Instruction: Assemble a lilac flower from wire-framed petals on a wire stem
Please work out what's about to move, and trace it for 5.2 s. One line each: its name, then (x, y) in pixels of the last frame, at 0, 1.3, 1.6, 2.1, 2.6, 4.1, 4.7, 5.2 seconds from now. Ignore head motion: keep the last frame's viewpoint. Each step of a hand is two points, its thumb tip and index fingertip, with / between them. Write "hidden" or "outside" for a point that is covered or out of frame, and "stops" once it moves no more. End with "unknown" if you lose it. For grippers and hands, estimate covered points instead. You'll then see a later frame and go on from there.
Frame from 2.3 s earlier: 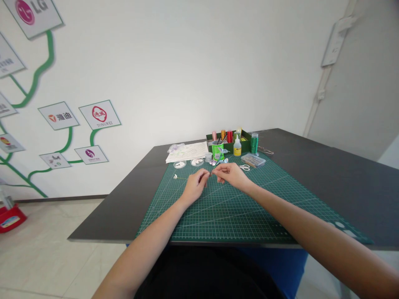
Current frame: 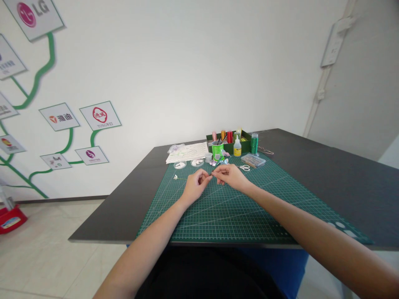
green wire stem with lilac petals: (213, 170) (213, 171) (213, 171) (213, 171) (213, 171) (208, 164) (213, 170) (215, 169)
left hand: (212, 177)/(208, 180) (212, 178)/(208, 181) (212, 178)/(208, 181) (212, 179)/(208, 181) (212, 179)/(208, 181) (206, 171)/(202, 175) (211, 174)/(210, 172) (213, 176)/(211, 177)
right hand: (210, 175)/(213, 178) (210, 176)/(213, 178) (210, 176)/(213, 178) (211, 176)/(213, 179) (211, 176)/(213, 178) (214, 168)/(212, 169) (213, 170)/(215, 172) (211, 172)/(215, 175)

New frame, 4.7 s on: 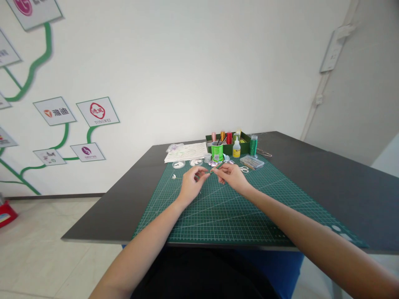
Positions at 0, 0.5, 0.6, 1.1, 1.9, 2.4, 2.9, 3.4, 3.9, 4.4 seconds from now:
green wire stem with lilac petals: (212, 170) (213, 169) (213, 169) (189, 157) (162, 168) (162, 170) (163, 171) (161, 174) stops
left hand: (209, 174)/(208, 173) (212, 177)/(209, 178) (211, 176)/(209, 177) (190, 162)/(188, 164) (164, 168)/(161, 171) (163, 171)/(162, 174) (164, 172)/(162, 174) (160, 168)/(160, 170) (177, 172)/(178, 169) (178, 178)/(179, 177)
right hand: (212, 170)/(213, 173) (210, 173)/(214, 176) (210, 173)/(212, 175) (215, 167)/(211, 172) (215, 168)/(211, 174) (215, 168)/(212, 175) (214, 169)/(212, 176) (209, 179)/(209, 184) (208, 183)/(208, 188) (207, 183)/(208, 189)

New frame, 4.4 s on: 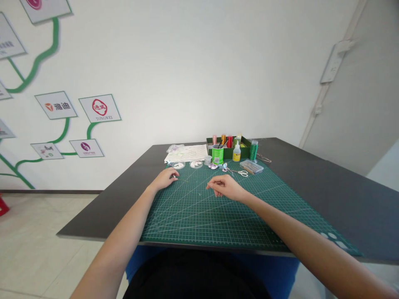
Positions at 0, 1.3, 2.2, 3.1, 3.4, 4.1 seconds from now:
small white petal cluster: (174, 177) hidden (207, 178) (205, 176) (204, 173) (205, 172)
left hand: (178, 179)/(179, 178) (208, 182)/(212, 181) (213, 181)/(212, 179) (212, 180)/(207, 182) (209, 176)/(204, 179) (208, 176)/(203, 180)
right hand: (208, 186)/(208, 191) (210, 183)/(212, 187) (211, 184)/(209, 186) (209, 185)/(207, 185) (208, 185)/(207, 184) (210, 180)/(209, 181)

